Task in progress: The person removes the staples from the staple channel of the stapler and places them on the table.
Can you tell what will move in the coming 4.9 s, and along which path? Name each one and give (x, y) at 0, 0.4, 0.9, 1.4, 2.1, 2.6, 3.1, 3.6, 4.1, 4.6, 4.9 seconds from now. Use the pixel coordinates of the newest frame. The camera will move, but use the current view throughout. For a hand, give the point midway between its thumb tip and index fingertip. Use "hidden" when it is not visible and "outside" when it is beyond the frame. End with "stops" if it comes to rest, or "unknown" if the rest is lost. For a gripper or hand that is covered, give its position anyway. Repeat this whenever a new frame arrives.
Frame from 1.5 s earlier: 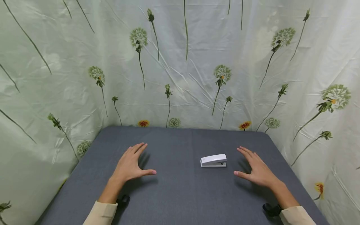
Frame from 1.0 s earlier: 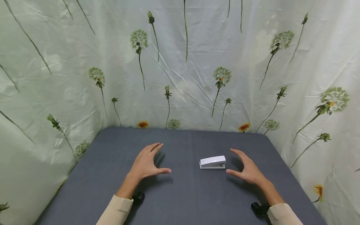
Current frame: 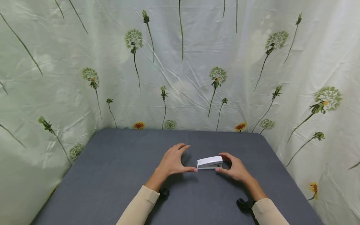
white stapler: (209, 163) (210, 162) (212, 162) (214, 162) (213, 161) (208, 163) (205, 164) (203, 164) stops
left hand: (192, 158) (202, 157) (210, 158) (216, 162) (215, 160) (208, 156) (198, 156) (191, 158) (187, 159) (184, 160) (183, 161)

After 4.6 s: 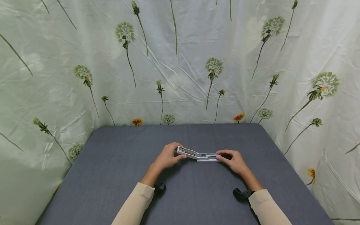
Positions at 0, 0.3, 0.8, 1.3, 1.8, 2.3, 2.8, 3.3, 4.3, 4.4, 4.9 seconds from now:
white stapler: (201, 157) (200, 157) (200, 157) (201, 157) (202, 157) (207, 157) stops
left hand: (183, 154) (182, 155) (182, 156) (189, 152) (199, 154) (204, 158) (204, 159) (206, 159) stops

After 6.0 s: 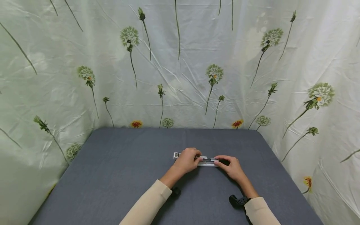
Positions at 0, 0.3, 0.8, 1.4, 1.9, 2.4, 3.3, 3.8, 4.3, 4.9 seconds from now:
silver strip of staples: (203, 157) (200, 157) (196, 154) (188, 152) (178, 152) (171, 153) (162, 156) (162, 160) stops
left hand: (201, 159) (198, 159) (194, 156) (185, 154) (176, 154) (168, 155) (159, 157) (158, 161) stops

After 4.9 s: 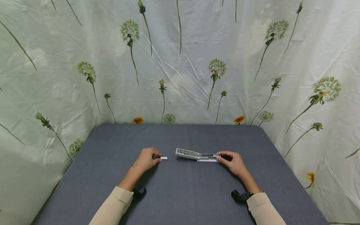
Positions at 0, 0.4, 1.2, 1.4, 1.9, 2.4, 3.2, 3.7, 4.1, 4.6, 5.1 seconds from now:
white stapler: (200, 157) (200, 157) (200, 157) (200, 157) (200, 157) (200, 157) (203, 158) (212, 160) (186, 154) stops
left hand: (160, 159) (160, 159) (160, 158) (162, 154) (171, 148) (184, 148) (202, 152) (210, 158) stops

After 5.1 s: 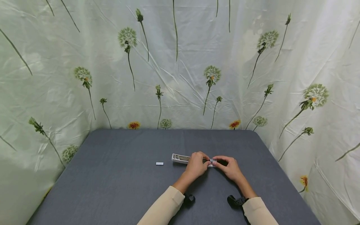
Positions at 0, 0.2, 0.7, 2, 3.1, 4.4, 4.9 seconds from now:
white stapler: (183, 159) (184, 159) (183, 160) (182, 159) (198, 163) stops
silver strip of staples: hidden hidden hidden (211, 159) (200, 155) (181, 152) (171, 152)
left hand: (209, 162) (210, 161) (211, 160) (209, 160) (196, 157) (178, 154) (168, 154)

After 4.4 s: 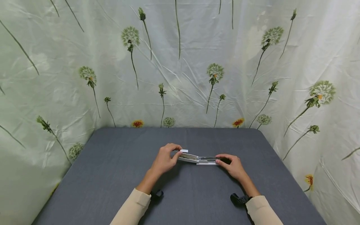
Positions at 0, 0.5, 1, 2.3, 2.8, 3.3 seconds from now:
silver strip of staples: (184, 151) (174, 150) (164, 152) (152, 161) stops
left hand: (181, 152) (171, 152) (160, 153) (147, 162) stops

